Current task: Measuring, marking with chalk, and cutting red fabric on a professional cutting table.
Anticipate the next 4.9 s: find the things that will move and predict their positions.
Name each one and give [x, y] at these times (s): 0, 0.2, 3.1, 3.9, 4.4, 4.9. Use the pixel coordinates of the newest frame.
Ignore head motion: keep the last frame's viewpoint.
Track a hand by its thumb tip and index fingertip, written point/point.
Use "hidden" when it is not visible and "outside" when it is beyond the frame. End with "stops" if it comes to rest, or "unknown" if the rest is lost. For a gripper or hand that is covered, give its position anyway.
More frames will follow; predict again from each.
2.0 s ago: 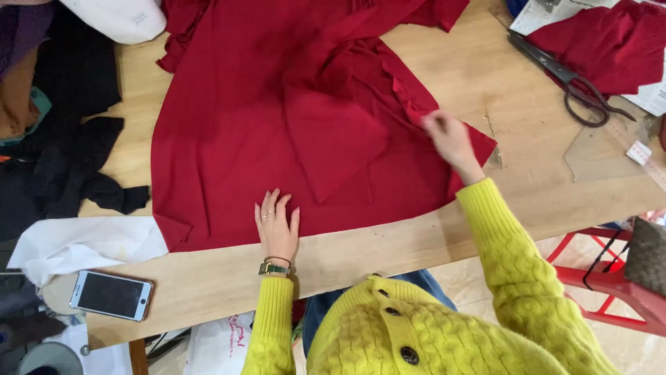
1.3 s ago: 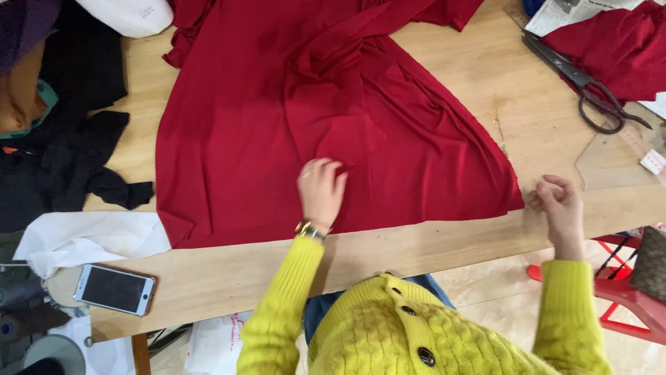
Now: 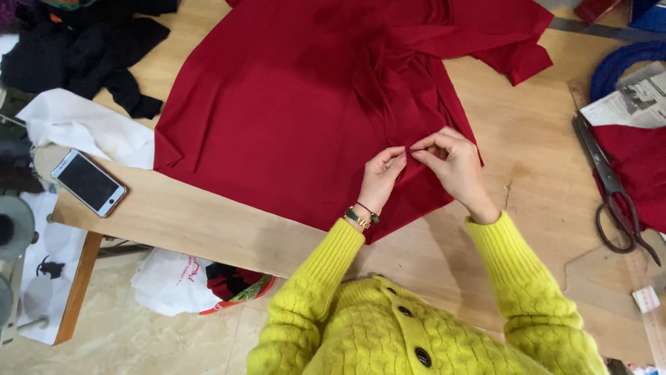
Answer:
large red fabric: [317, 104] [312, 105] outside [351, 129] [353, 133] [353, 122]
left hand: [403, 158]/[405, 148] [403, 158]/[407, 148] outside [126, 209]/[121, 201] [236, 151]/[232, 145] [234, 110]/[223, 96]
right hand: [412, 157]/[411, 147] [408, 155]/[409, 129] [651, 190]/[621, 187] [554, 259]/[557, 257] [533, 159]/[535, 159] [553, 116]/[560, 111]

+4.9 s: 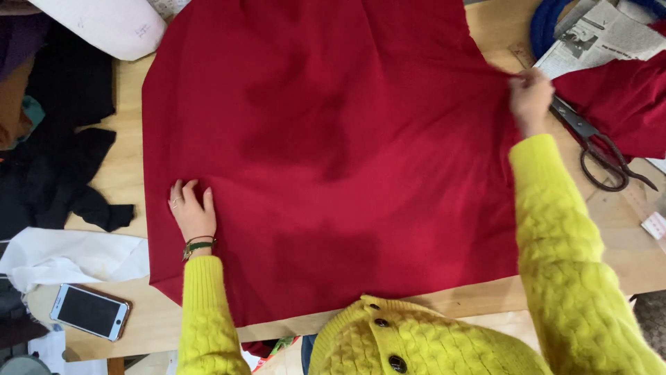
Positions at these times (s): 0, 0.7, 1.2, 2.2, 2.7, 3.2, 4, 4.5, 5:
large red fabric: [328, 156] [333, 139] [332, 138] [341, 168] [326, 161] [323, 160] [332, 165] [333, 159] [333, 159]
white cloth scrap: [71, 256] [71, 256] [71, 256] [71, 256] [71, 256] [71, 256] [71, 256] [59, 244] [61, 239]
left hand: [210, 187]/[195, 179] [219, 151]/[202, 137] [212, 267]/[198, 255] [333, 295]/[324, 290] [344, 292]/[340, 280] [345, 277]/[339, 259] [203, 268]/[170, 261] [130, 241]/[116, 230] [113, 219]/[95, 213]
right hand: [512, 81]/[517, 75] [460, 105]/[470, 87] [502, 216]/[518, 198] [416, 265]/[413, 259] [465, 252]/[467, 242] [520, 226]/[527, 214] [500, 238]/[520, 217] [498, 240]/[518, 220] [488, 257]/[512, 236]

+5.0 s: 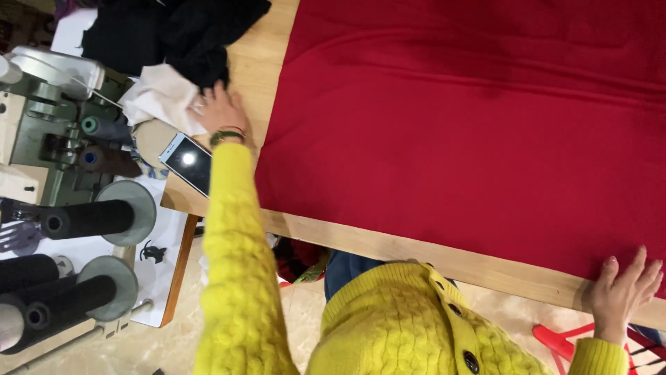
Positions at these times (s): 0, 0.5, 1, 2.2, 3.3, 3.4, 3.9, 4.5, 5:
large red fabric: [468, 115] [466, 121] [466, 117] [472, 130] [470, 137] [471, 143] [493, 142] [476, 126] [471, 126]
white cloth scrap: [166, 97] [186, 105] stops
left hand: [236, 92]/[222, 80] [308, 120]/[301, 95] [298, 122]/[287, 98] [575, 284]/[579, 250] [587, 291]/[589, 268] [588, 288]/[592, 266] [542, 266]/[542, 237] [372, 199]/[356, 172] [366, 214]/[355, 186]
right hand: [614, 260]/[644, 249] [601, 245]/[629, 233] [615, 284]/[645, 276] outside [653, 268]/[657, 247] [655, 273]/[660, 251] [648, 288]/[650, 266] [644, 264]/[665, 263] [646, 283]/[647, 299]

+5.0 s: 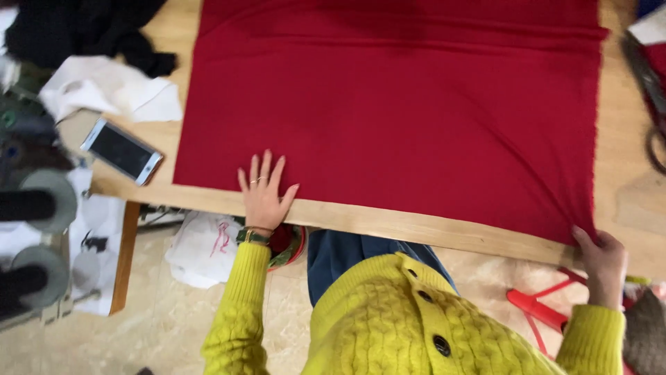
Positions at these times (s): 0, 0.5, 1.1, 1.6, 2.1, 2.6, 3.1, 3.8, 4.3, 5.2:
large red fabric: [395, 89] [406, 98] [394, 91] [403, 98] [408, 94] [389, 75] [376, 63] stops
clear plastic set square: [643, 206] [643, 206] [643, 206] [643, 206] [643, 206] [643, 206] [643, 206] [643, 206] [643, 206] [652, 229]
left hand: [295, 185]/[281, 158] [198, 165]/[188, 166] [177, 167]/[168, 170] [247, 151]/[220, 130] [224, 168]/[197, 156] [313, 179]/[291, 160] [495, 218]/[497, 185] [499, 222]/[492, 201] [609, 238]/[633, 223] [610, 252]/[640, 240]
right hand: [575, 227]/[577, 242] [583, 227]/[587, 227] [592, 242]/[614, 244] unknown

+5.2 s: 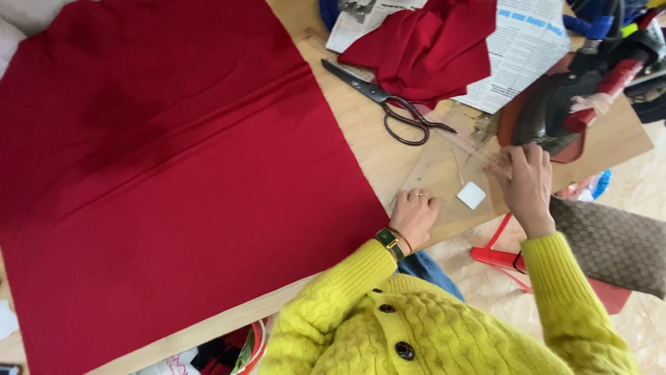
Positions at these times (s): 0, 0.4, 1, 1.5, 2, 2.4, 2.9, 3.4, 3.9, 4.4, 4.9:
clear plastic set square: [442, 187] [446, 190] [481, 211] [367, 226] [259, 346] [201, 344] [137, 300] [163, 298] [99, 305] [76, 326] [64, 338]
white square tailor's chalk: [471, 195] [475, 203] [492, 193] [362, 220] [244, 350] [181, 331] [118, 284] [154, 285] [85, 291] [66, 317] [72, 332]
clear straight ruler with red markings: [463, 141] [449, 132] [449, 132] hidden hidden hidden hidden hidden hidden hidden hidden
left hand: [422, 226]/[432, 206] [434, 243]/[438, 218] [465, 267]/[454, 235] [362, 270]/[363, 265] outside outside outside outside outside outside outside
right hand: [488, 169]/[504, 156] [470, 214]/[486, 203] [494, 195]/[493, 199] [364, 226]/[366, 226] [236, 360]/[249, 352] [175, 336]/[185, 337] [111, 291]/[124, 287] [144, 292]/[157, 290] [76, 298]/[93, 293] [55, 325]/[73, 317] [57, 341]/[79, 334]

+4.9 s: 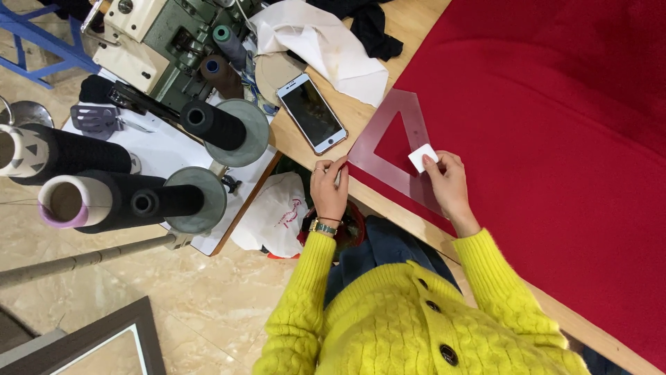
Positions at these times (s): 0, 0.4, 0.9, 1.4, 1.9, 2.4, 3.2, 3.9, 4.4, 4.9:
white square tailor's chalk: [424, 158] [433, 158] [436, 153] [433, 151] [481, 188] [461, 230] [463, 231] [390, 196] [409, 207] [428, 217]
left hand: [345, 169]/[346, 159] [348, 170]/[347, 160] [348, 171]/[348, 160] [347, 172]/[348, 161] [348, 172]/[346, 159] [347, 172]/[349, 159] [347, 173]/[348, 159] [371, 176]/[366, 158] [366, 161]/[371, 146] [370, 179]/[374, 150]
right hand: [425, 158]/[427, 166] [434, 156]/[429, 167] [436, 149]/[432, 162] [434, 150]/[430, 162] [483, 188]/[477, 194] [466, 227]/[459, 231] [468, 229]/[462, 232] [395, 203]/[393, 190] [351, 173]/[351, 178] [428, 222]/[421, 219]

